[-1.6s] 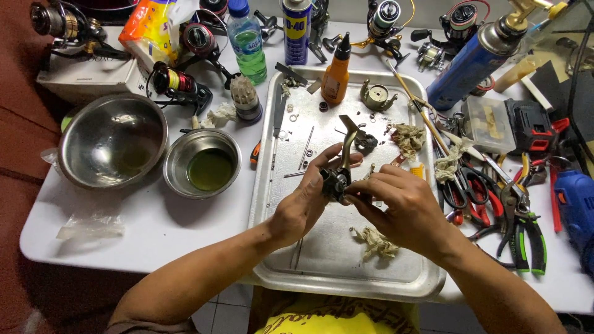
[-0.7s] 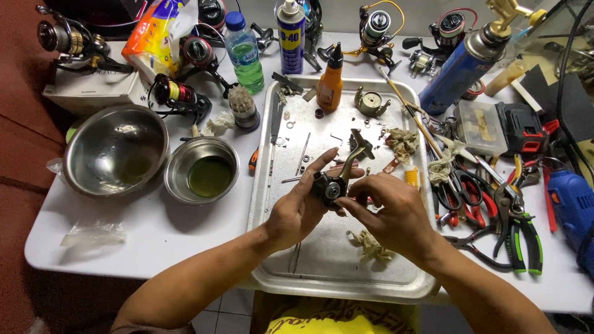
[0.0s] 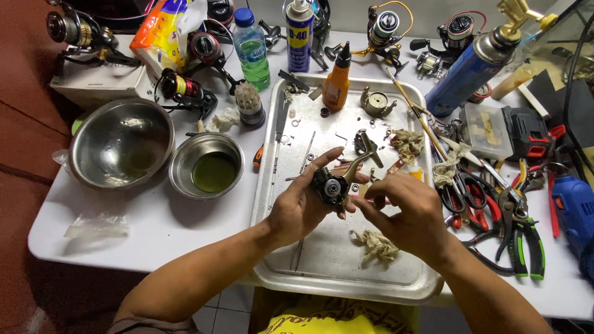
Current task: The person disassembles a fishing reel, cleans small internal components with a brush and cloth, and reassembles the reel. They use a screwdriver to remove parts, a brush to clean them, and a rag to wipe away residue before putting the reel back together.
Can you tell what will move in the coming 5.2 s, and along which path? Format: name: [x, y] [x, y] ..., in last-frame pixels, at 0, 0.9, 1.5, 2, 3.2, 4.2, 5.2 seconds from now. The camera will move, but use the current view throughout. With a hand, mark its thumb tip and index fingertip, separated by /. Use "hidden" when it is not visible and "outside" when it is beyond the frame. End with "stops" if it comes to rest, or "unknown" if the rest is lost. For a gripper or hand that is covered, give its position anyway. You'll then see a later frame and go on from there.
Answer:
left hand: [310, 168]/[342, 147] [320, 175]/[347, 156] [322, 177]/[347, 155] [316, 176]/[344, 154] [317, 174]/[347, 150] [316, 184]/[344, 152] [309, 172]/[343, 152]
right hand: [356, 198]/[366, 202] [345, 206]/[347, 208] [347, 211]/[341, 208] [342, 210]/[340, 209] [349, 213]/[341, 211] [345, 215]/[339, 213] [385, 218]/[395, 208]

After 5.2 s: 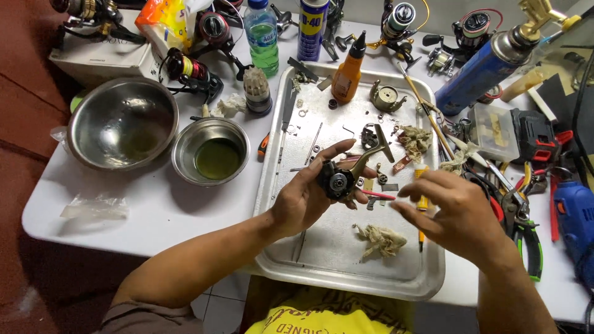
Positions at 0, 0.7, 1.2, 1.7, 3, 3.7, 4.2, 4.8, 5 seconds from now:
black and gold fishing reel body: [343, 179] [348, 207] [352, 217] [351, 225] [346, 233] [340, 190] [353, 185] [365, 181] [363, 179]
crumpled stained beige rag: [381, 240] [419, 170] [393, 177] [389, 203] [382, 228] [378, 231] stops
left hand: [320, 161]/[355, 143] [341, 181]/[376, 177] [343, 198]/[383, 177] [336, 212]/[381, 197] [360, 251]/[376, 228] [351, 178]/[353, 174] [336, 162]/[366, 168] [346, 189]/[358, 164] [343, 191]/[354, 167]
right hand: [392, 212]/[403, 203] [424, 179]/[418, 162] [398, 183]/[389, 169] [390, 207]/[389, 200] [382, 227]/[377, 202] [394, 187]/[387, 200] [401, 160]/[400, 199] [417, 156]/[404, 186] [416, 156]/[405, 185]

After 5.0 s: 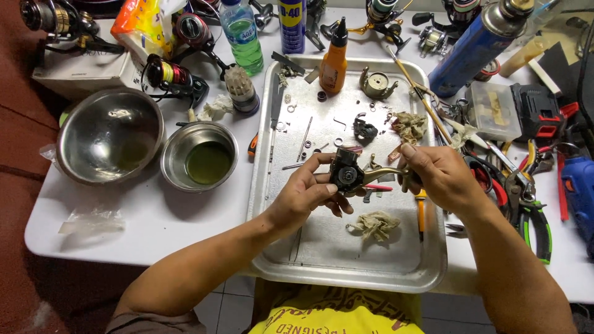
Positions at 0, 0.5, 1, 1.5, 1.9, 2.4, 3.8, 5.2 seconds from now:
black and gold fishing reel body: [353, 174] [346, 173] [345, 175] [349, 176] [352, 179] [353, 179] [353, 180] [348, 195]
left hand: [332, 189]/[343, 163] [325, 184]/[338, 161] [326, 187]/[340, 169] [336, 193]/[342, 173] [338, 196]/[344, 175] [332, 190]/[346, 174] [337, 196]/[344, 176] [329, 163]/[364, 179]
right hand: [406, 146]/[397, 177] [400, 150]/[398, 188] [398, 150]/[398, 191] [401, 149]/[405, 194] [400, 150]/[406, 195] [404, 147]/[404, 193] [403, 151]/[404, 194] [390, 158]/[395, 197]

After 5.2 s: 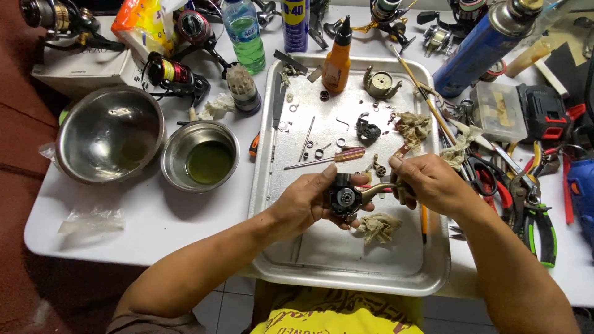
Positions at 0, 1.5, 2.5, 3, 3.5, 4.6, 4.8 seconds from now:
black and gold fishing reel body: [351, 197] [339, 183] [336, 178] [341, 181] [345, 203] [337, 184] [342, 190]
crumpled stained beige rag: [378, 227] [371, 231] [374, 180] [369, 180] [380, 166] [337, 237] [337, 237]
left hand: [332, 165]/[367, 180] [312, 163]/[351, 165] [303, 150]/[351, 154] [311, 154]/[352, 149] [332, 164]/[371, 170] [319, 154]/[348, 150] [329, 160]/[356, 154]
right hand: [394, 159]/[398, 199] [383, 243]/[377, 231] [383, 178]/[379, 173] [372, 184]/[367, 172] [384, 177]/[379, 155] [383, 201]/[389, 151] [357, 196]/[354, 178]

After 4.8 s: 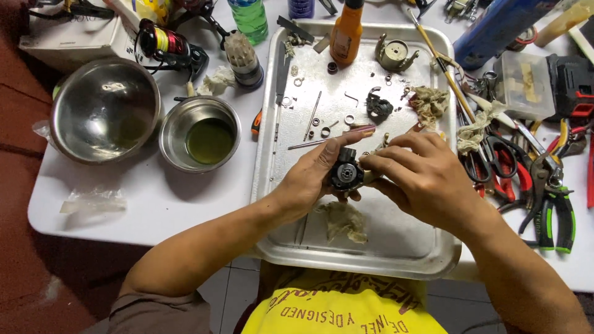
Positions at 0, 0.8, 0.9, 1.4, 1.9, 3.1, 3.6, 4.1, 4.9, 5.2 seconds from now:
black and gold fishing reel body: [350, 173] [392, 168] [393, 167] [377, 171] [373, 160] [347, 212] [345, 218] stops
crumpled stained beige rag: [344, 221] [352, 221] [346, 202] [349, 191] [340, 182] [314, 139] [351, 180] [354, 192] [417, 177] [412, 200]
left hand: [337, 140]/[366, 133] [344, 226]/[348, 217] [340, 209]/[340, 204] [354, 187]/[347, 177] [349, 184]/[343, 172] [323, 139]/[318, 116] [351, 183]/[348, 164] [354, 190]/[355, 176] [345, 181]/[349, 179] [347, 187]/[341, 198]
right hand: [366, 179]/[363, 159] [413, 175]/[405, 154] [418, 175]/[405, 152] [399, 177]/[392, 154] [392, 170]/[388, 148] [371, 221]/[366, 205] [363, 196]/[366, 165] [365, 190]/[364, 170] [426, 155]/[430, 150] [406, 199]/[400, 173]

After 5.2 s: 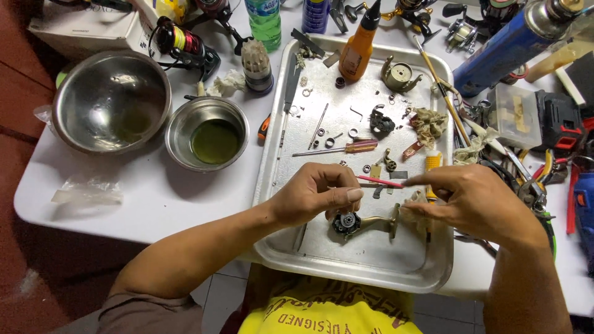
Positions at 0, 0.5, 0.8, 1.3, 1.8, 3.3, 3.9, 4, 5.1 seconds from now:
left hand: [359, 196]/[351, 207] [369, 210]/[357, 217] [368, 208]/[358, 215] [368, 210]/[358, 216] [368, 215]/[358, 222] [367, 214]/[358, 219] [368, 209]/[357, 216] [368, 209]/[358, 216] [368, 204]/[361, 210]
right hand: [408, 213]/[402, 187] [364, 217]/[368, 231] [363, 214]/[366, 229] [362, 218]/[369, 231] [363, 219]/[369, 236] [358, 217]/[365, 234] [360, 212]/[370, 227] [360, 212]/[370, 227] [366, 210]/[368, 223]

